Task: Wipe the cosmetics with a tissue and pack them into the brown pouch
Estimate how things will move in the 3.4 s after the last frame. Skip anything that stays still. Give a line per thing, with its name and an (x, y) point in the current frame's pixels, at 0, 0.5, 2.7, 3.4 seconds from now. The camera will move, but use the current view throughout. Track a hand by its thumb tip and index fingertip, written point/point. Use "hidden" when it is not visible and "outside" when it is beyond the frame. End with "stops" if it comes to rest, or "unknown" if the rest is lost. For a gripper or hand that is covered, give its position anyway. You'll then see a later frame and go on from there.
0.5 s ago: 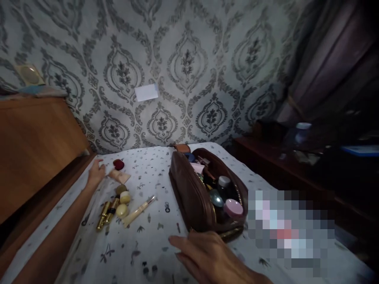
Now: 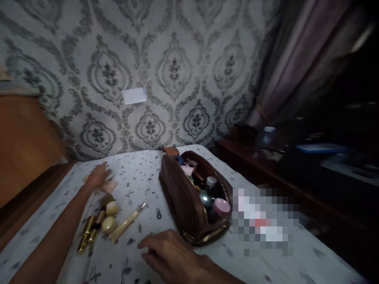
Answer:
right hand: (145, 258)/(137, 248) (141, 243)/(144, 204) (130, 275)/(136, 234) (131, 264)/(139, 229)

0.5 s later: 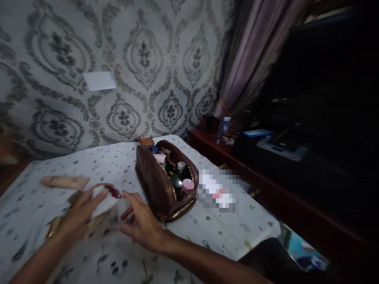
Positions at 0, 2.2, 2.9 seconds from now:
right hand: (114, 231)/(117, 194) (103, 263)/(108, 224) (103, 253)/(111, 219)

